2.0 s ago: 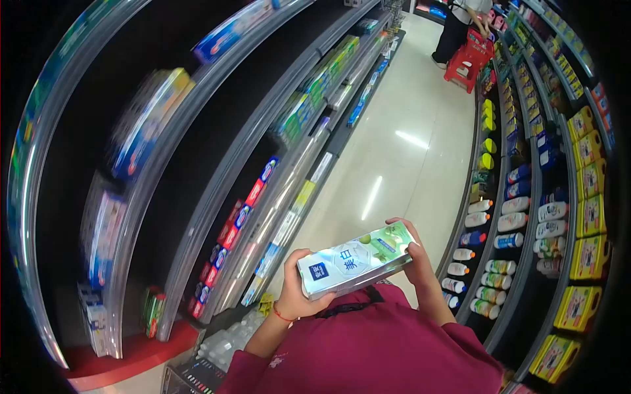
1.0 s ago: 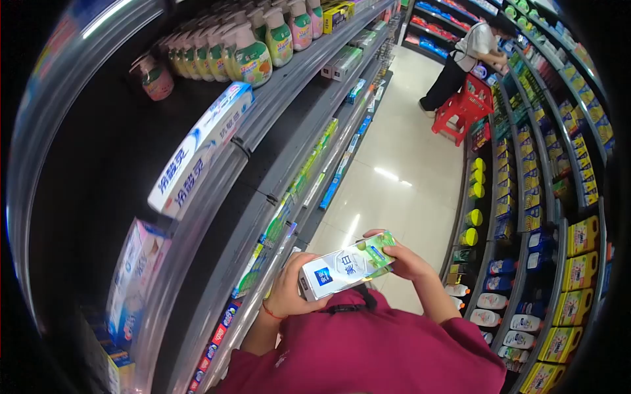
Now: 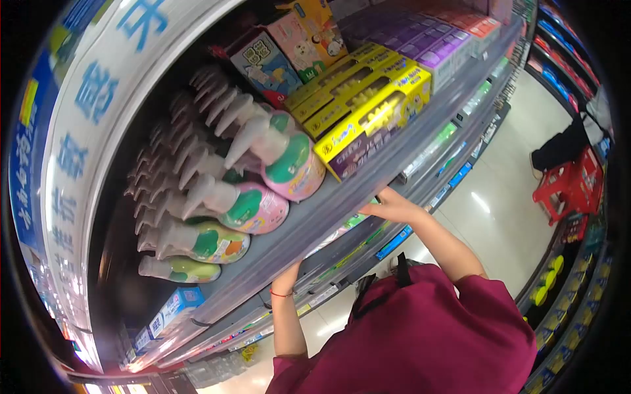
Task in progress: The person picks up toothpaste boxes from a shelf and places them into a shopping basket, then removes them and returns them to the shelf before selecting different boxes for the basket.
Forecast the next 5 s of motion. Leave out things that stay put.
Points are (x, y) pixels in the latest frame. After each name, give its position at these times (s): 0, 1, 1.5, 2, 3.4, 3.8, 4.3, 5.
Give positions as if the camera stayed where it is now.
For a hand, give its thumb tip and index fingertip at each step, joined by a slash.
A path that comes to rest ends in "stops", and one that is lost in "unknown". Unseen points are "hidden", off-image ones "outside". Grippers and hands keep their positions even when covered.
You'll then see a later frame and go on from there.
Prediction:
white and green toothpaste boxes: (342, 228) (356, 215) (359, 219) (351, 223) hidden hidden (361, 214) (373, 196)
left hand: (299, 252)/(288, 238) (318, 245)/(306, 230) (321, 255)/(321, 246) (323, 245)/(308, 229) (327, 231)/(307, 215) (330, 242)/(309, 219) (341, 244)/(310, 215) (349, 234)/(326, 201)
right hand: (355, 211)/(349, 178) (378, 201)/(361, 182) (381, 211)/(375, 185) (360, 198)/(353, 172) (358, 185)/(356, 164) (359, 189)/(357, 166) (381, 204)/(374, 181) (427, 243)/(425, 229)

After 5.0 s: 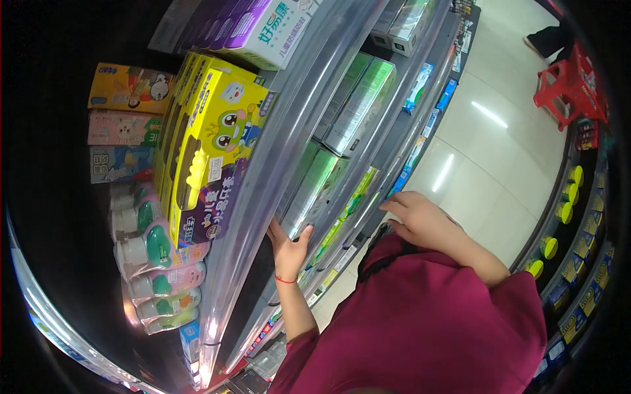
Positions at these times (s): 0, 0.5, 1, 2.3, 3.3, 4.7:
white and green toothpaste boxes: (311, 189) (307, 202) (304, 217) hidden hidden hidden
left hand: (308, 229)/(271, 207) (305, 241)/(269, 218) (298, 258)/(280, 244) (417, 337)/(419, 332) (352, 385)/(355, 382) (303, 390)/(305, 389)
right hand: (393, 223)/(385, 208) (381, 233)/(374, 218) (372, 252)/(365, 233) (340, 326)/(341, 323) (320, 356)/(321, 352) (290, 365)/(292, 363)

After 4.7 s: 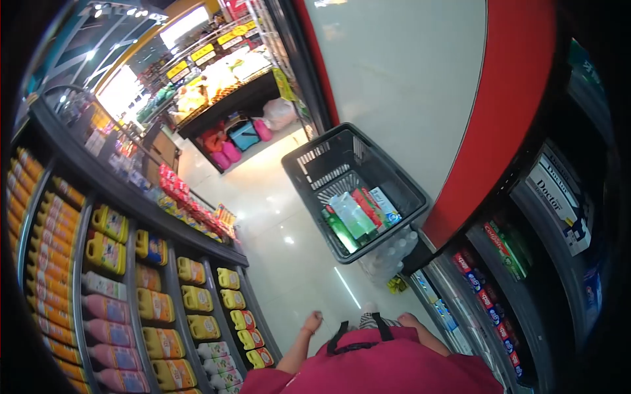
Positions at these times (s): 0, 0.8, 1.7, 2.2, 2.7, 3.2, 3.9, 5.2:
short red Colgate box: (368, 207) (368, 207) (377, 215) (352, 177) (367, 216) (391, 268) (384, 238) (375, 243)
silver and light green toothpaste box: (352, 215) (352, 215) (352, 215) (352, 215) (352, 215) (361, 218) (355, 187) (346, 186)
long dark green Colgate box: hidden hidden hidden hidden hidden hidden (348, 197) (356, 213)
left hand: (321, 316)/(319, 313) (335, 208)/(350, 191) (357, 202)/(370, 196) (343, 163)/(350, 159) (335, 177)/(354, 169) (341, 216)/(374, 213) (339, 194)/(357, 176) (342, 220)/(354, 217)
right hand: (398, 319)/(399, 320) (381, 342)/(389, 336) (346, 316)/(348, 317) (400, 254)/(406, 252) (352, 228)/(375, 214) (359, 268)/(382, 268) (360, 245)/(385, 239) (359, 259)/(385, 250)

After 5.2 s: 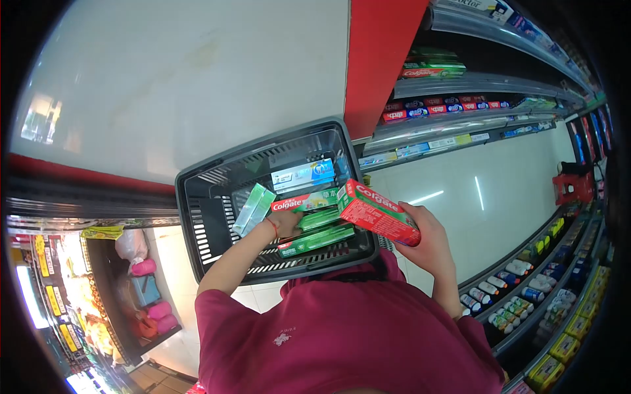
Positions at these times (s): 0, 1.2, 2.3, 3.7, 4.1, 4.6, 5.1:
short red Colgate box: (379, 213) (348, 227) (488, 162) (518, 121) (515, 121) (525, 108) (492, 69)
long dark green Colgate box: (317, 220) (269, 239) (496, 184) (407, 67) (416, 72) (430, 58) (430, 58)
left hand: (300, 234)/(298, 217) (273, 228)/(273, 217) (459, 219)/(448, 196) (373, 37)/(369, 26) (394, 51)/(392, 39) (543, 110)/(533, 89) (499, 75)/(489, 59)
right hand: (398, 240)/(404, 205) (380, 244)/(365, 208) (503, 190)/(508, 161) (535, 137)/(542, 113) (535, 113)/(538, 99) (533, 104)/(538, 91) (514, 77)/(513, 58)

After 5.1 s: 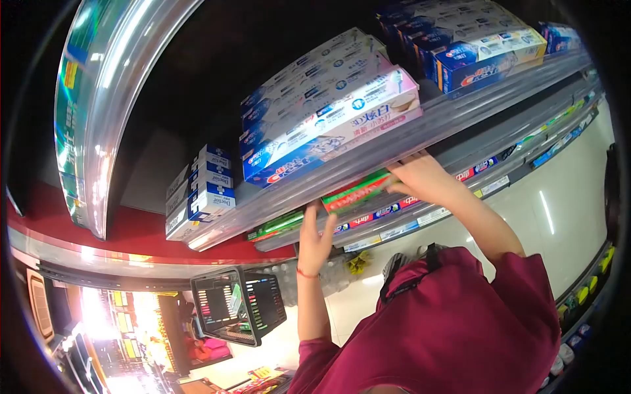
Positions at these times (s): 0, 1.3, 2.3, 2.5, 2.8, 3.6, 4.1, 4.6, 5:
short red Colgate box: (357, 191) (346, 191) (369, 185) stops
long dark green Colgate box: (250, 326) (250, 326) (250, 326) (250, 326) (250, 326) (250, 326) (252, 323) (269, 322) (254, 324)
left hand: (336, 218)/(319, 199) (310, 191)/(303, 181) (384, 292)/(383, 291) (383, 304)/(384, 304) (362, 328)/(366, 326) (363, 349)/(368, 347) (333, 368)/(337, 367) (200, 324)/(196, 319) (253, 307)/(252, 294)
right hand: (394, 190)/(380, 161) (374, 180)/(378, 167) (312, 213)/(308, 187) (278, 217)/(279, 189) (274, 212)/(279, 183) (223, 304)/(217, 300) (245, 335)/(242, 329) (253, 330)/(253, 322) (228, 329)/(226, 322)

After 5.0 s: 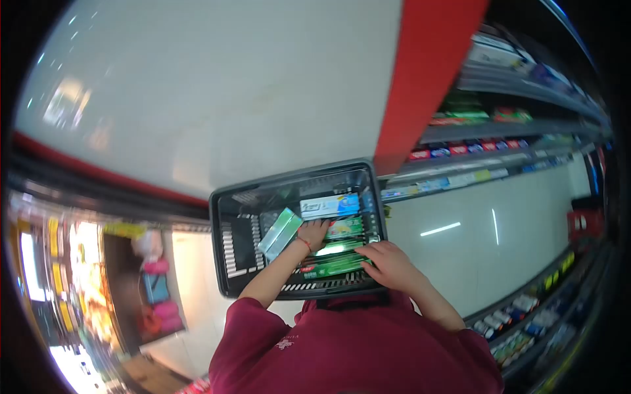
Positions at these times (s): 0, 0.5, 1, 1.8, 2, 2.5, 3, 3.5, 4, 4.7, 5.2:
pair of red and green Colgate herbal boxes: (335, 229) (337, 227) (366, 280) (505, 328) (518, 327) (545, 276) (552, 195) (536, 114) (501, 100) (499, 101) (496, 97)
left hand: (324, 242)/(328, 221) (328, 242)/(331, 220) (344, 287)/(359, 266) (491, 331)/(512, 290) (507, 332)/(526, 290) (544, 267)/(545, 239) (551, 201)/(540, 167) (543, 123)/(530, 98) (512, 90)/(504, 83) (502, 95)/(486, 84) (485, 205)/(481, 197)
right hand: (365, 263)/(360, 250) (385, 317)/(387, 308) (383, 295)/(405, 263) (511, 353)/(519, 334) (520, 354)/(527, 333) (560, 295)/(554, 285) (569, 203)/(564, 189) (554, 124)/(547, 103) (513, 107)/(507, 92) (514, 96)/(509, 90) (540, 164)/(536, 162)

